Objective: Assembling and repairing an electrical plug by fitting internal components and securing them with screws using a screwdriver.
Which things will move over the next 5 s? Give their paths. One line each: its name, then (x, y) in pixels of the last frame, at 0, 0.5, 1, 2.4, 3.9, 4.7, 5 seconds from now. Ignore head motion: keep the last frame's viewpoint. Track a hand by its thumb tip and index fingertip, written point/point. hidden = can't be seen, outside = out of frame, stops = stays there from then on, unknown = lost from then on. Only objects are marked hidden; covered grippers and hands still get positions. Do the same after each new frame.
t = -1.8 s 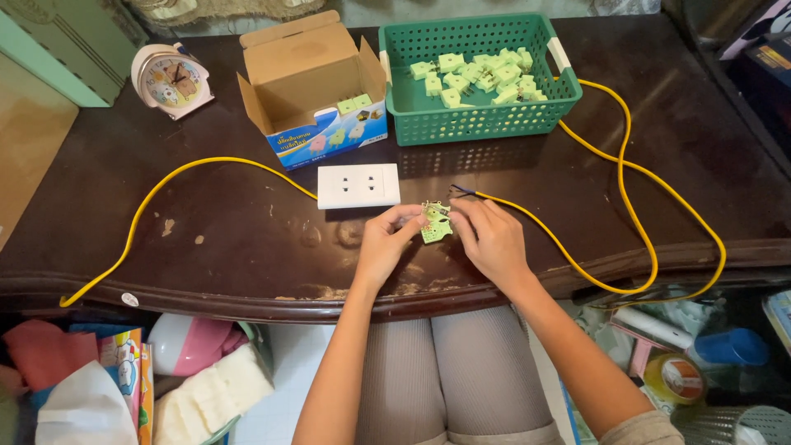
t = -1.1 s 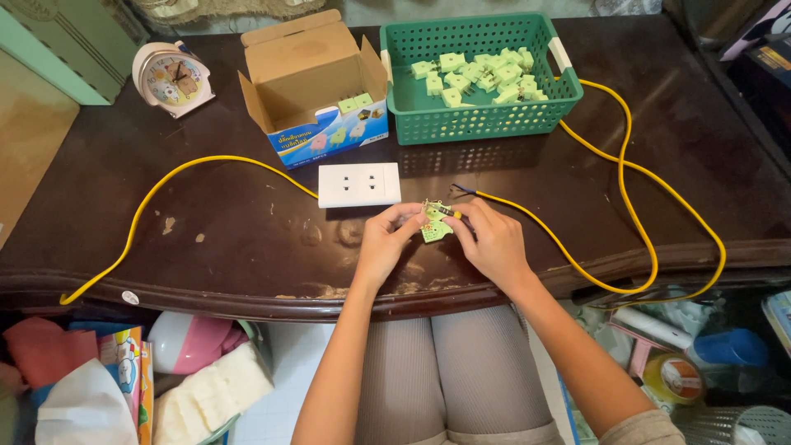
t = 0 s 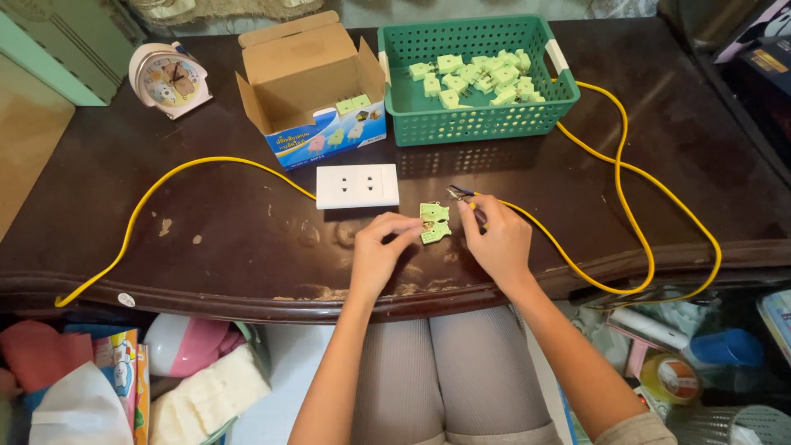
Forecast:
light green two-pin plug: (435, 231) (435, 231) (436, 232) (430, 229) (431, 231) (461, 223) (449, 222)
maroon and yellow screwdriver: (477, 211) (481, 208) (480, 209) hidden (493, 218) stops
left hand: (423, 231)/(422, 220) (416, 242)/(425, 238) (415, 248)/(424, 246) (425, 244)/(422, 214) (407, 228)/(414, 210) (436, 230)/(437, 222) (435, 231)/(429, 232)
right hand: (461, 206)/(471, 206) (464, 202)/(477, 204) (462, 204)/(478, 205) (438, 215)/(444, 202) (433, 241)/(435, 236) (459, 233)/(466, 228) (447, 227)/(451, 219)

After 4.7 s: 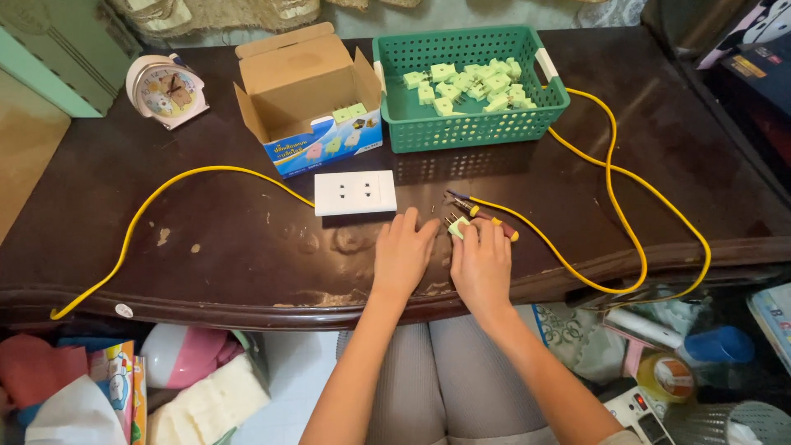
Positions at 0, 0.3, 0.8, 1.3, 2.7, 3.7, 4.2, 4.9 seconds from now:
light green two-pin plug: (459, 227) (447, 227) (453, 222) (424, 227) (391, 200) (392, 202) (402, 206) (400, 209)
left hand: (434, 235)/(434, 227) (432, 236)/(426, 237) (434, 231)/(424, 235) (427, 225)/(416, 220) (393, 210)/(389, 200) (393, 211)/(388, 200) (399, 214)/(399, 204) (393, 212)/(403, 212)
right hand: (456, 238)/(463, 232) (445, 232)/(448, 224) (463, 222)/(465, 213) (436, 225)/(427, 214) (427, 228)/(436, 214) (437, 227)/(446, 228) (406, 213)/(416, 214) (399, 209)/(414, 203)

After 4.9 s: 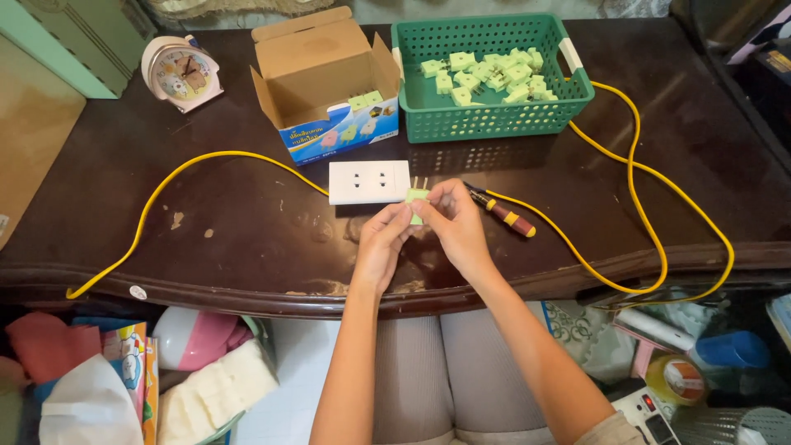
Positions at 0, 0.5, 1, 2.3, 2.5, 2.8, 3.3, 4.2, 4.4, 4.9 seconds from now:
light green two-pin plug: (417, 203) (400, 198) (397, 199) (420, 205) stops
maroon and yellow screwdriver: (507, 215) (525, 227) (482, 212) (456, 232) (455, 235) (453, 226) (458, 238) (459, 234) (451, 230) (460, 237)
left hand: (410, 206)/(419, 206) (393, 200)/(403, 199) (390, 202)/(397, 201) (420, 215)/(416, 200) stops
right hand: (415, 203)/(431, 197) (453, 212)/(469, 200) (484, 216)/(482, 211) (434, 236)/(448, 200) (440, 239)/(452, 223) (444, 226)/(443, 220) (437, 242)/(455, 231) (441, 229)/(447, 225) (446, 224)/(443, 221) (437, 235)/(450, 226)

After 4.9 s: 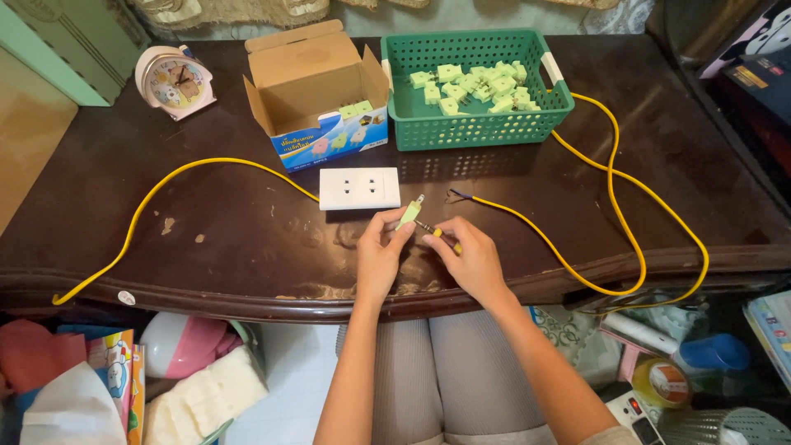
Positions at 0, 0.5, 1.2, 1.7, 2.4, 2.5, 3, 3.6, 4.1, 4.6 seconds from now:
maroon and yellow screwdriver: (447, 241) (446, 244) (449, 243) (441, 243) (438, 254) (438, 247) (440, 261) (432, 251) (431, 263) (437, 265)
right hand: (426, 239)/(438, 231) (424, 251)/(436, 225) (430, 240)/(433, 223) (429, 244)/(436, 247) (418, 247)/(426, 250) (423, 243)/(426, 252) (419, 244)/(424, 252) (428, 231)/(412, 245) (425, 228)/(410, 255) (420, 236)/(410, 252)

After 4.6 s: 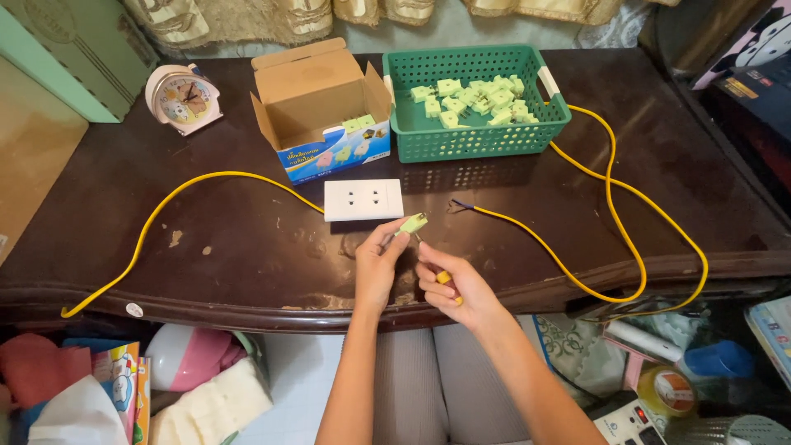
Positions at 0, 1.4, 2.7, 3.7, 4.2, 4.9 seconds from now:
light green two-pin plug: (413, 224) (411, 223) (410, 223) (384, 224) (384, 217) (336, 108)
maroon and yellow screwdriver: (440, 273) (438, 271) (434, 270) (457, 215) (460, 220) (464, 214)
left hand: (406, 234)/(407, 217) (404, 235)/(405, 218) (401, 234)/(403, 217) (375, 228)/(375, 212) (384, 219)/(377, 201) (341, 117)/(330, 100)
right hand: (423, 245)/(413, 261) (433, 238)/(413, 262) (424, 234)/(409, 260) (451, 216)/(447, 232) (452, 221)/(449, 234) (459, 215)/(452, 224)

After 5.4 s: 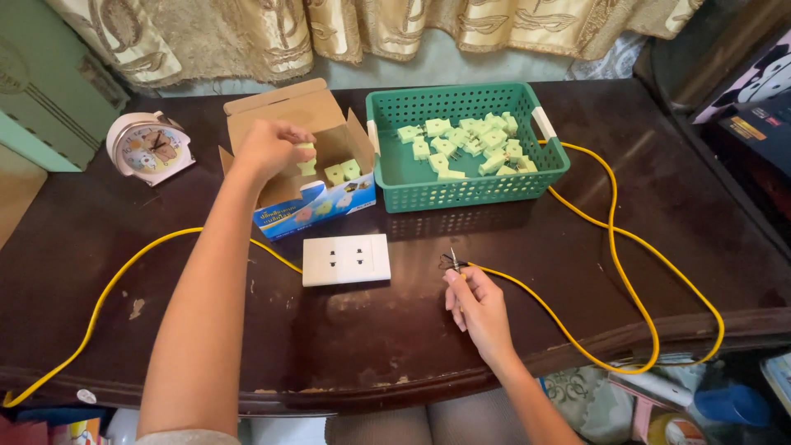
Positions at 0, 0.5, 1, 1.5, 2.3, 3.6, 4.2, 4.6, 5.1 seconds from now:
light green two-pin plug: (307, 158) (326, 180) hidden hidden hidden (334, 173) stops
light green two-pin plug: (439, 162) (439, 162) (439, 162) (439, 162) (439, 162) hidden (445, 139) (436, 255) (425, 306)
left hand: (313, 159)/(313, 142) (329, 183)/(331, 181) (314, 186)/(333, 190) (359, 171)/(331, 193) (354, 166)/(337, 188) (436, 178)/(450, 186) (442, 162)/(444, 129) (451, 276)/(441, 238) (431, 319)/(423, 291)
right hand: (452, 274)/(446, 286) (450, 275)/(450, 292) (449, 277)/(448, 294) (450, 276)/(449, 293) (451, 273)/(450, 290) (452, 272)/(457, 294) (453, 266)/(448, 282) (444, 273)/(443, 278) (458, 274)/(451, 264)

